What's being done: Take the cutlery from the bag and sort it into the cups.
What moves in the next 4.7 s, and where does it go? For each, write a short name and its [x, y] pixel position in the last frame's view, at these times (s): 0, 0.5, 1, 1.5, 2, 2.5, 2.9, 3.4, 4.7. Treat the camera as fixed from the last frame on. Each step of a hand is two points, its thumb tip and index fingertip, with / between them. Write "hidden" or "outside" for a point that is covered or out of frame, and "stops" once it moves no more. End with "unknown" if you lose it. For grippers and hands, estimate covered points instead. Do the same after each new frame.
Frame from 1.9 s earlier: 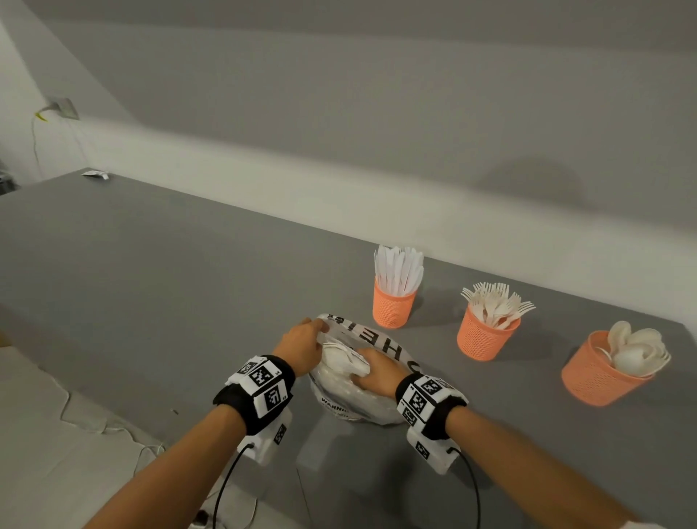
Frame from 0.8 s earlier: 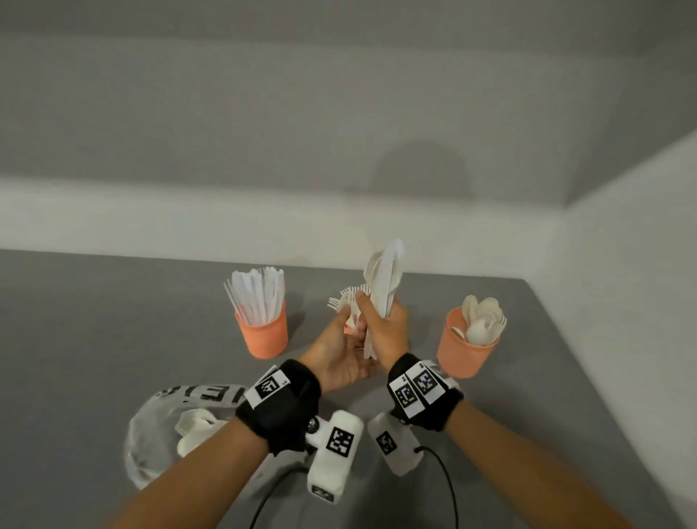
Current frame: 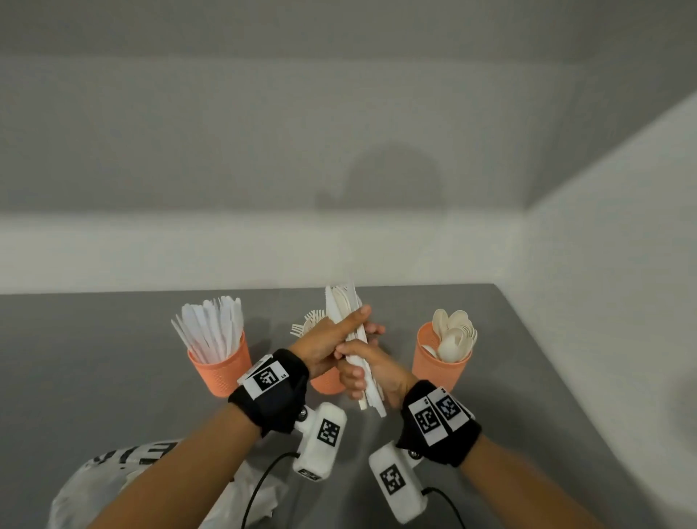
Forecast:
bunch of white plastic cutlery: [355, 344] [369, 341] [369, 335] [373, 337] [351, 354] [337, 357] [337, 357] [341, 351] [354, 340]
few white plastic knives: hidden hidden [334, 303] [332, 329] [262, 316] [193, 289] [218, 318] hidden hidden
left hand: [369, 305]/[377, 327] [351, 327]/[352, 339] [362, 309]/[348, 300] [357, 317]/[353, 326] [265, 286]/[268, 292] [205, 259]/[208, 280] [216, 289]/[221, 299] [325, 305]/[322, 307] [330, 314]/[335, 318]
right hand: [333, 344]/[339, 357] [351, 337]/[347, 362] [356, 350]/[358, 350] [341, 349]/[353, 343] [342, 341]/[336, 352] [333, 339]/[317, 352] [332, 338]/[314, 354] [338, 329]/[319, 358] [350, 335]/[337, 348]

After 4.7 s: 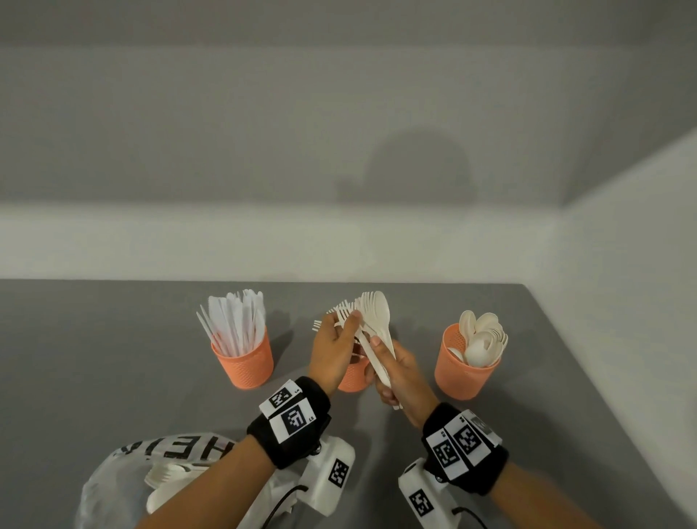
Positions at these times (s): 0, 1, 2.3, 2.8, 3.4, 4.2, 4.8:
white plastic bag with black lettering: [158, 478] [158, 478] [158, 478] [158, 478] [158, 478] [158, 478] [216, 521]
bunch of white plastic cutlery: [378, 340] [383, 344] [475, 321] [472, 328] hidden hidden hidden
few white plastic forks: hidden [357, 333] [335, 289] [347, 306] [361, 329] hidden hidden
left hand: [355, 312]/[359, 316] [359, 311]/[375, 327] [341, 249]/[347, 264] [357, 293]/[352, 274] [368, 311]/[362, 318] [384, 327]/[349, 287] [237, 377]/[232, 360]
right hand: [374, 335]/[360, 347] [374, 334]/[350, 350] [459, 303]/[462, 301] [466, 316]/[458, 304] [446, 324]/[460, 314] [435, 330]/[452, 302] [228, 449]/[222, 444]

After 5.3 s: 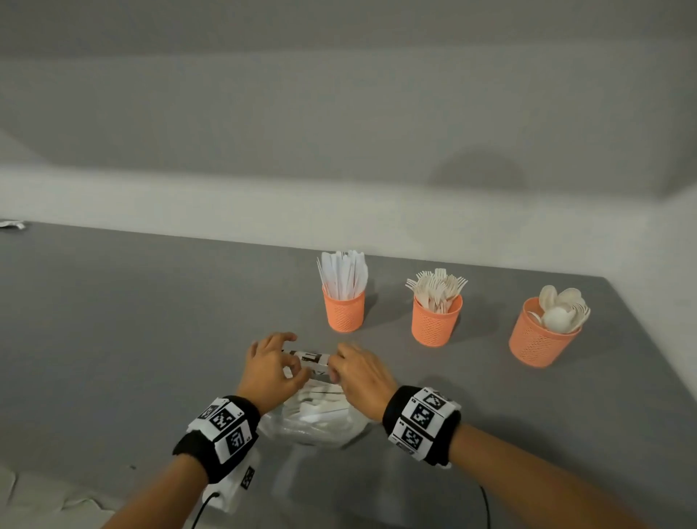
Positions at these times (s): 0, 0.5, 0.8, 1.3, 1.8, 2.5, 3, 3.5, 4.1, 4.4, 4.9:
white plastic bag with black lettering: [316, 404] [325, 391] [328, 391] [322, 392] [317, 388] [311, 380] [324, 362] stops
bunch of white plastic cutlery: hidden [308, 392] [310, 386] [309, 393] [307, 379] [306, 350] [393, 287] [468, 283] [502, 279] [498, 278] [517, 279]
left hand: [313, 368]/[301, 383] [266, 369]/[294, 359] [275, 365]/[297, 359] [274, 363]/[296, 357] [267, 357]/[289, 350] [267, 336]/[283, 322] [326, 284]/[337, 283] [440, 313]/[459, 316] [490, 297]/[515, 307] [491, 297]/[507, 318] [473, 301]/[484, 299]
right hand: [346, 373]/[332, 373] [330, 408]/[324, 381] [317, 407]/[318, 381] [322, 411]/[316, 395] [313, 393]/[317, 369] [297, 366]/[298, 343] [378, 271]/[382, 274] [456, 265]/[464, 262] [482, 277]/[490, 266] [471, 285]/[481, 282] [490, 285]/[499, 289]

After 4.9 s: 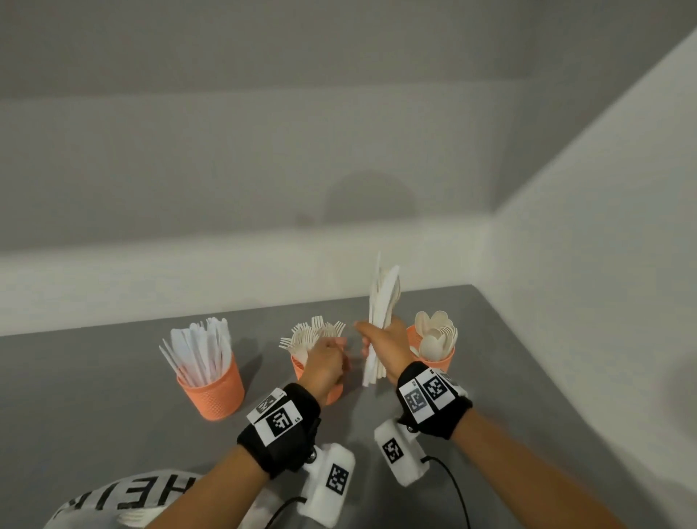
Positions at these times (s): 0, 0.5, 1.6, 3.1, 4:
bunch of white plastic cutlery: [381, 319] [357, 324] [363, 349] [337, 352] [322, 351]
few white plastic knives: hidden hidden [310, 332] [190, 295] [210, 338]
left hand: [345, 351]/[356, 346] [360, 321]/[348, 330] [308, 309]/[318, 320] [201, 273]/[210, 306] [217, 304]/[215, 317]
right hand: [358, 329]/[366, 333] [343, 337]/[346, 332] [339, 338]/[333, 350] [318, 335]/[321, 358] [301, 346]/[304, 360]

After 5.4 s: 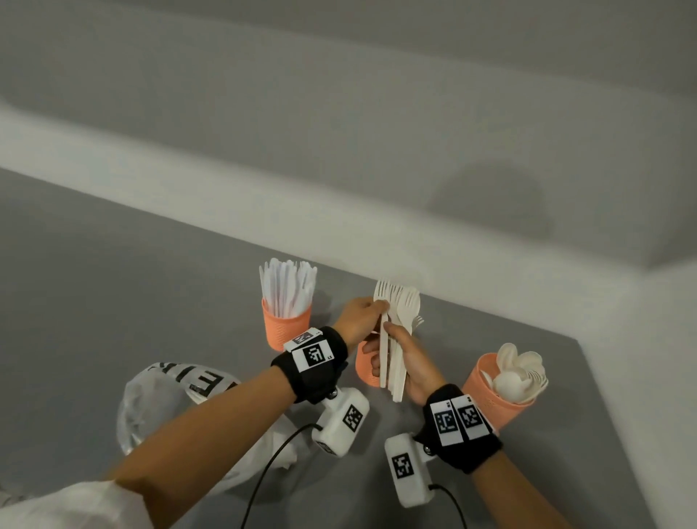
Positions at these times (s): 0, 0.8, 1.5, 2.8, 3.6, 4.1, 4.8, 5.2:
bunch of white plastic cutlery: [397, 336] [454, 353] [448, 360] [461, 349] [551, 331] [531, 347] [508, 365] hidden
few white plastic forks: hidden [413, 318] [396, 320] [413, 334] [384, 268] [382, 289] [392, 317] hidden
left hand: [383, 303]/[392, 317] [436, 314]/[426, 327] [402, 305]/[414, 322] [446, 318]/[444, 332] [400, 237]/[406, 253] [389, 259]/[398, 281] [399, 312]/[400, 285] [408, 323]/[402, 314]
right hand: [382, 322]/[365, 338] [437, 344]/[423, 335] [428, 344]/[409, 342] [457, 331]/[444, 335] [533, 303]/[543, 325] [525, 334]/[522, 351] [509, 346]/[502, 335] [497, 353]/[496, 361]

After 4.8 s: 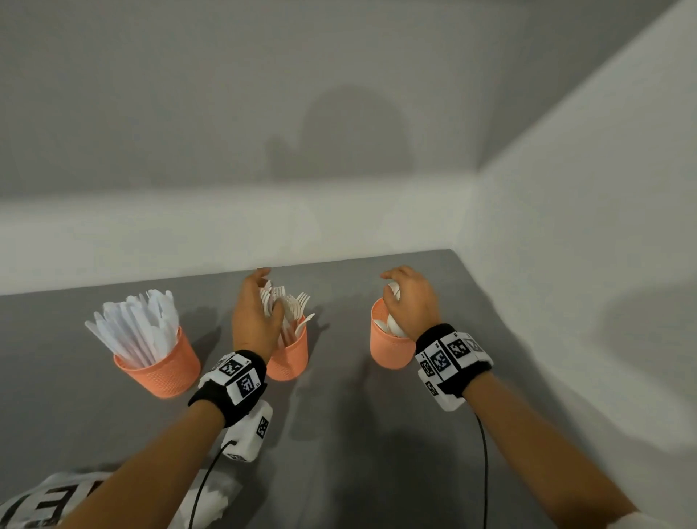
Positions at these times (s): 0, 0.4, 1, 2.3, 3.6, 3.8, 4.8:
white plastic bag with black lettering: [71, 502] [71, 502] [71, 502] outside outside outside outside
bunch of white plastic cutlery: hidden hidden hidden [93, 520] [57, 520] outside [264, 313]
left hand: [278, 299]/[268, 273] [290, 307]/[285, 298] [316, 309]/[294, 276] [26, 528]/[37, 504] outside outside [196, 370]/[233, 382]
right hand: [389, 286]/[381, 278] [381, 297]/[386, 303] [368, 303]/[376, 279] [128, 528]/[132, 500] outside/[55, 506] outside [235, 310]/[231, 315]

